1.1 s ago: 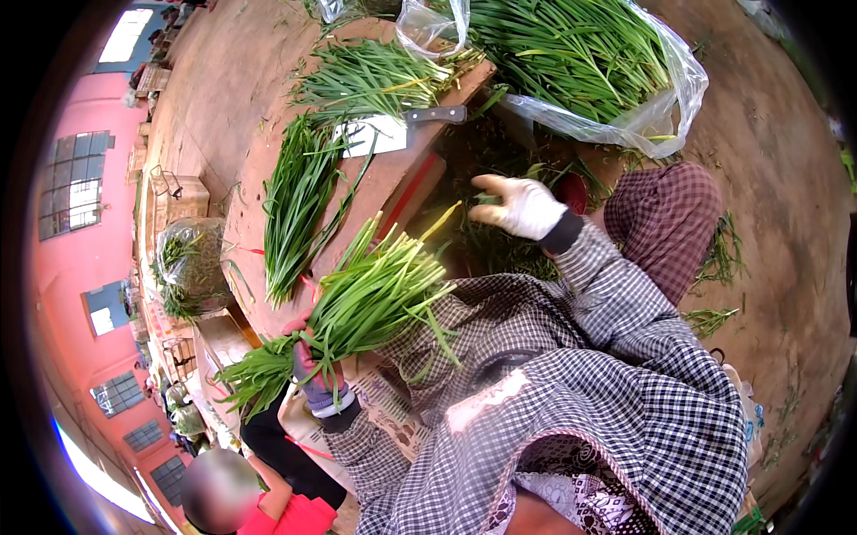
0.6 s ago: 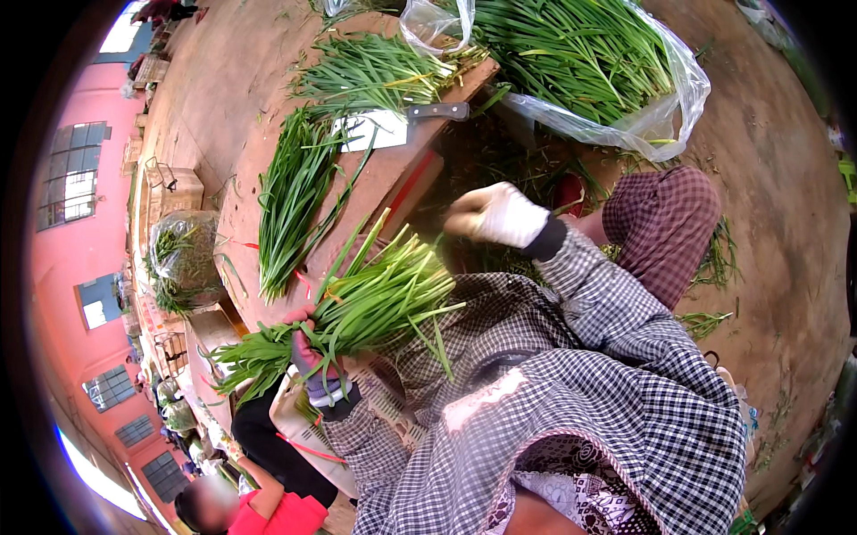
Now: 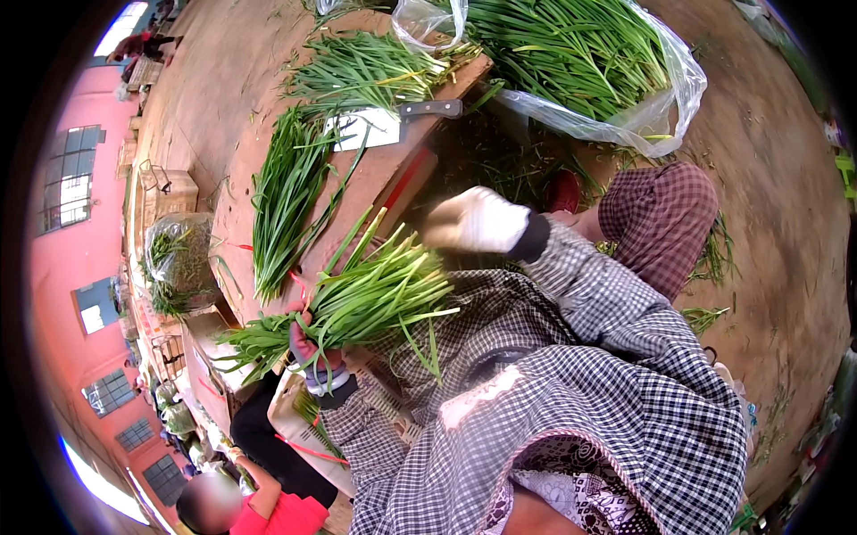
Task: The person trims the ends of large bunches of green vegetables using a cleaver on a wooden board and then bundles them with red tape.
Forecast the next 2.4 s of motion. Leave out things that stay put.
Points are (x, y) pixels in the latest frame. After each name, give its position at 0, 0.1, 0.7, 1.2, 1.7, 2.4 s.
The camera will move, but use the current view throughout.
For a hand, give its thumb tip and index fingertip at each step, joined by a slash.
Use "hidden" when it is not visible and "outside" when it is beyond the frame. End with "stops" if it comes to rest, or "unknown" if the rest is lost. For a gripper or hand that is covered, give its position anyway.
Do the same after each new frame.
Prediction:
bunch of green garlic chives: (354, 305) (352, 304) (350, 272) (347, 267) (352, 273) (351, 275)
left hand: (305, 315)/(303, 301) (303, 312)/(301, 299) (302, 299)/(300, 286) (297, 292)/(307, 271) (302, 294)/(307, 282) (305, 289)/(308, 276)
right hand: (439, 229)/(438, 221) (423, 239)/(421, 234) (434, 228)/(433, 227) (396, 237)/(391, 224) (460, 193)/(459, 181) (404, 233)/(392, 213)

